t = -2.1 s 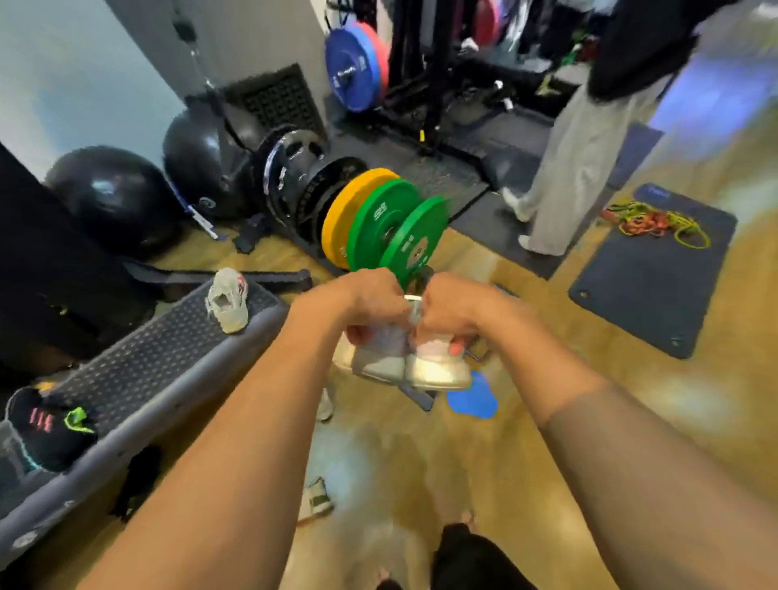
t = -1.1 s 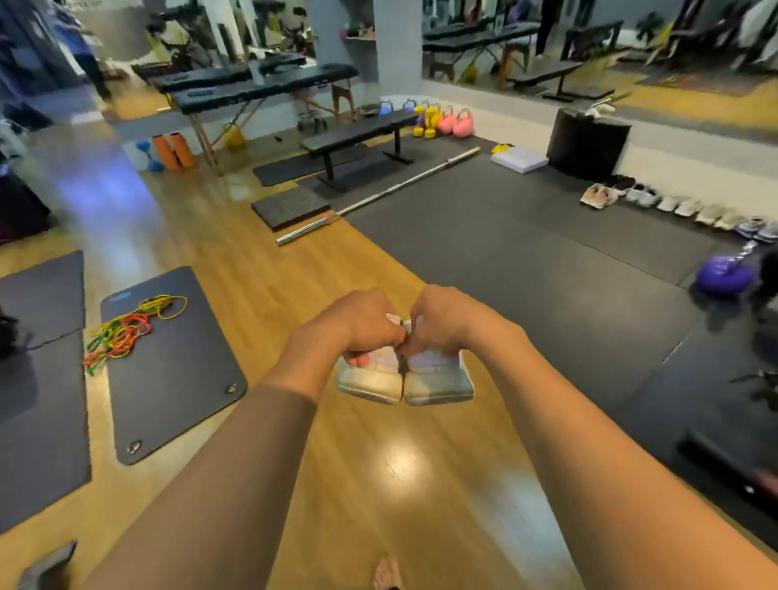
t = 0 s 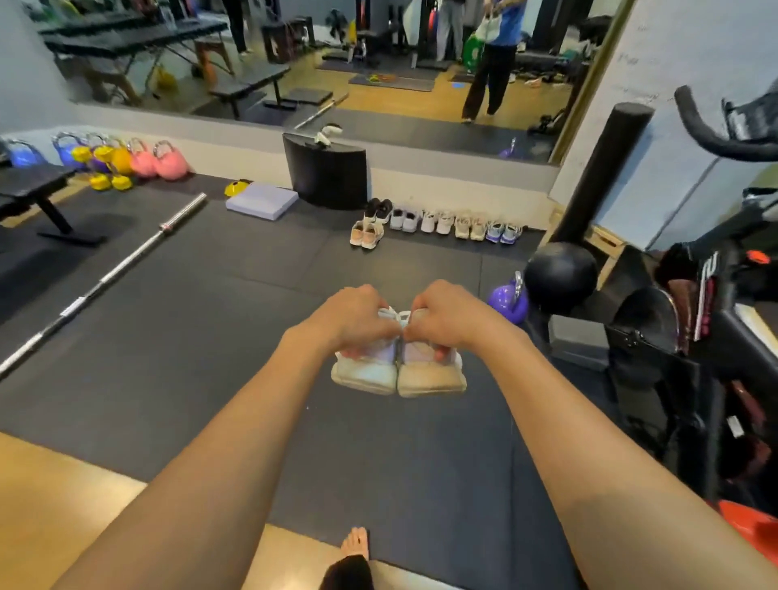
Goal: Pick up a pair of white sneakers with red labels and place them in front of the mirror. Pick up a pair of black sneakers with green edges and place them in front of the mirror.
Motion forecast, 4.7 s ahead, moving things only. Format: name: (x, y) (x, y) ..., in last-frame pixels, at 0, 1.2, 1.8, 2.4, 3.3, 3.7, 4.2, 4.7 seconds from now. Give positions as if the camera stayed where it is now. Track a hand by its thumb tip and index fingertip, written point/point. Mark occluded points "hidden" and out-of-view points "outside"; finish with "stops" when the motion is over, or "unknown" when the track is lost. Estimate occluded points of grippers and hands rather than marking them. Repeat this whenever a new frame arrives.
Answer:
white sneaker with red label (left shoe): (366, 364) (385, 168) (391, 206) (390, 232) (390, 220) (390, 220) hidden hidden
white sneaker with red label (right shoe): (430, 366) (403, 164) (404, 207) (403, 232) (403, 224) (403, 224) hidden hidden
left hand: (394, 330)/(379, 339) (389, 175)/(388, 173) (390, 214)/(389, 209) (388, 250)/(385, 242) (386, 98)/(386, 99) outside outside outside
right hand: (408, 333)/(418, 337) (394, 172)/(395, 175) (399, 215)/(399, 217) (402, 246)/(400, 244) (394, 103)/(392, 100) (360, 7)/outside outside (43, 45)/outside

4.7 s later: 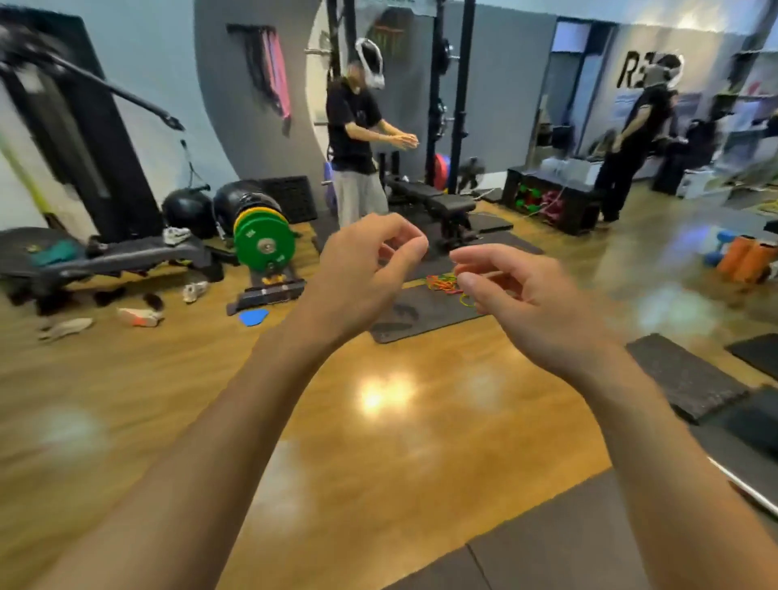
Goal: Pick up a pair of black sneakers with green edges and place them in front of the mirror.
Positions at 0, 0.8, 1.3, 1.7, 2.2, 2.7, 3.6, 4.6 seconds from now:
left hand: (422, 239)/(425, 245) (95, 178)/(102, 183) (47, 165)/(51, 165) (48, 164)/(56, 160) (56, 175)/(62, 172) (53, 181)/(58, 180) (72, 236)/(74, 236) (55, 247)/(54, 241)
right hand: (462, 273)/(449, 254) (138, 188)/(130, 183) (102, 170)/(95, 167) (89, 170)/(83, 167) (85, 174)/(81, 172) (72, 181)/(69, 181) (83, 241)/(92, 243) (74, 250)/(73, 248)

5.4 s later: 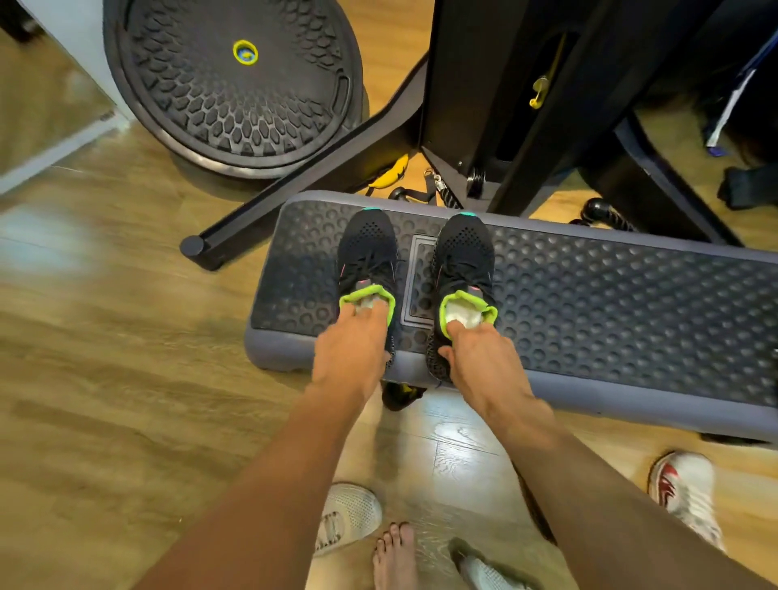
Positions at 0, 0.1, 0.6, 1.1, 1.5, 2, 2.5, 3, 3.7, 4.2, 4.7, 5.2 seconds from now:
black sneaker with green edge (left shoe): (367, 280) (370, 277) outside hidden hidden hidden hidden hidden hidden hidden hidden hidden
black sneaker with green edge (right shoe): (463, 287) (463, 287) outside hidden hidden hidden hidden hidden hidden hidden hidden hidden
left hand: (386, 346)/(377, 317) (389, 333)/(384, 311) outside unknown
right hand: (442, 338)/(450, 327) (444, 317)/(452, 309) outside unknown

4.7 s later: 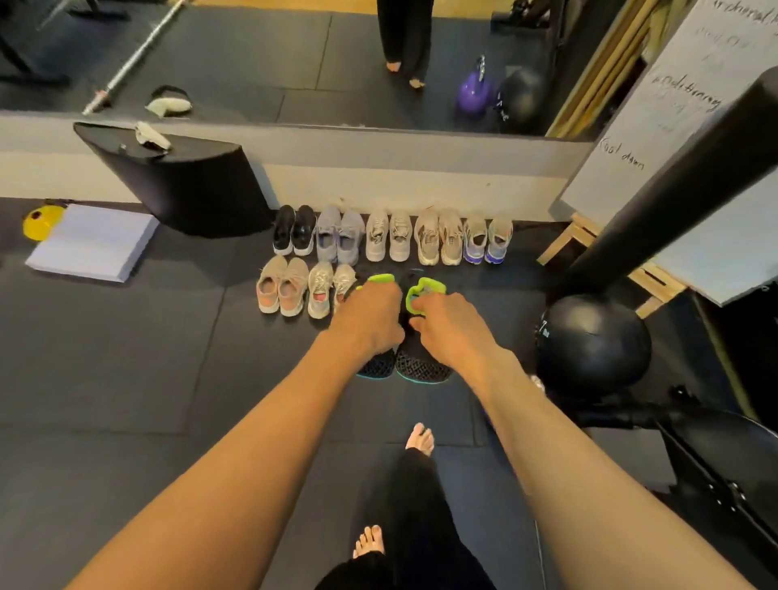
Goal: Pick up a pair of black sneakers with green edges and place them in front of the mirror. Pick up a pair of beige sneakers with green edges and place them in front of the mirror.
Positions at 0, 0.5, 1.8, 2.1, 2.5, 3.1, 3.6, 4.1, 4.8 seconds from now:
black sneaker with green edge (left shoe): (378, 331) (374, 273) (368, 279) (368, 279) (368, 279) hidden hidden hidden hidden
black sneaker with green edge (right shoe): (423, 331) (396, 275) (387, 287) (387, 287) (387, 287) hidden hidden hidden hidden
left hand: (387, 321)/(387, 312) (377, 287)/(376, 285) (366, 217)/(370, 219) (336, 77)/(346, 78) outside unknown
right hand: (413, 317)/(411, 309) (392, 291)/(392, 287) (370, 226)/(367, 218) (359, 101)/(345, 85) outside unknown

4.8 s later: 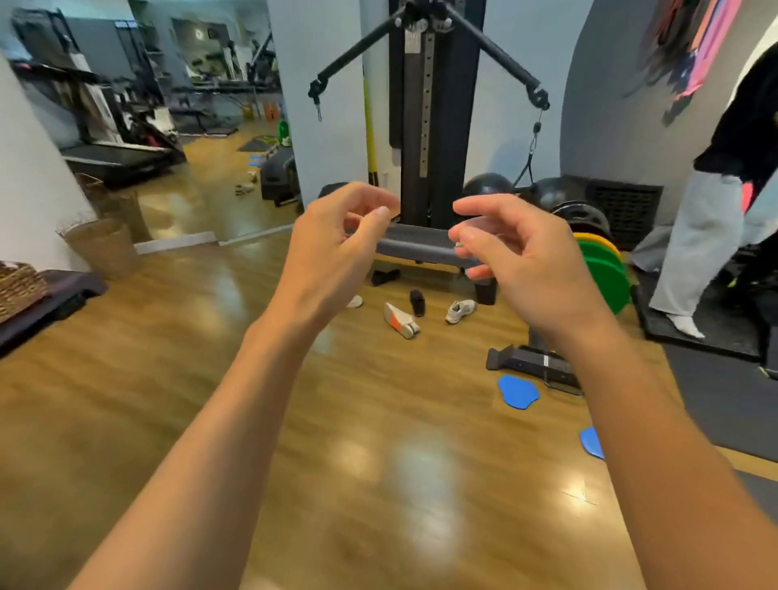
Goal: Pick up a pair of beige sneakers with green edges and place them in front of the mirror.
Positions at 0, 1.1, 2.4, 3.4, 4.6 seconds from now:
beige sneaker with green heel (right shoe): (401, 320) (401, 320) (401, 320) (404, 276) (397, 271)
left hand: (383, 204)/(400, 202) (409, 144)/(414, 145) (405, 276)/(407, 277) (405, 263)/(400, 267) (393, 259)/(394, 263)
right hand: (464, 227)/(453, 201) (438, 161)/(436, 157) (411, 292)/(411, 293) (402, 273)/(404, 274) (397, 269)/(395, 269)

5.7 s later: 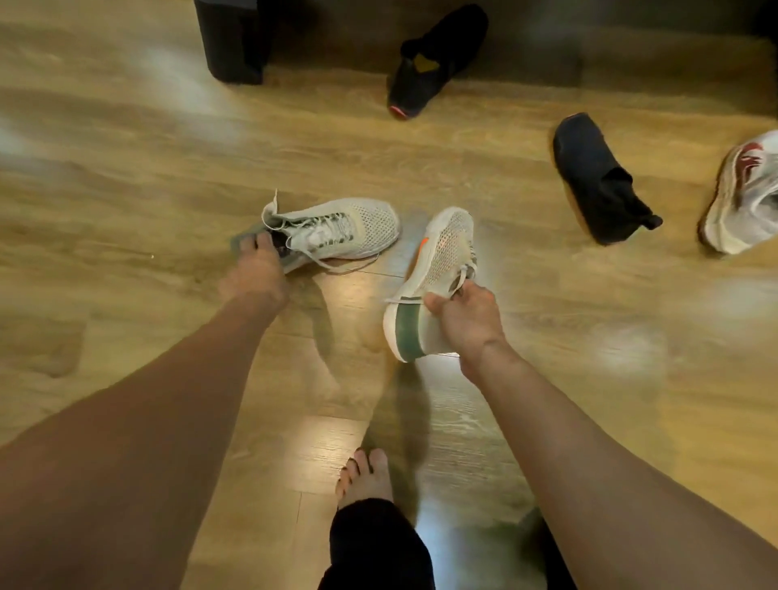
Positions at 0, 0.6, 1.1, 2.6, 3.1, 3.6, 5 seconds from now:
beige sneaker with green heel (right shoe): (434, 282) (433, 300) (429, 293) hidden hidden hidden hidden
beige sneaker with green heel (left shoe): (322, 234) (327, 251) (324, 246) hidden hidden hidden hidden
left hand: (271, 281)/(265, 245) (276, 293)/(287, 283) (313, 269)/(317, 264) unknown
right hand: (424, 296)/(429, 283) (425, 318)/(428, 303) (422, 315)/(425, 298) unknown

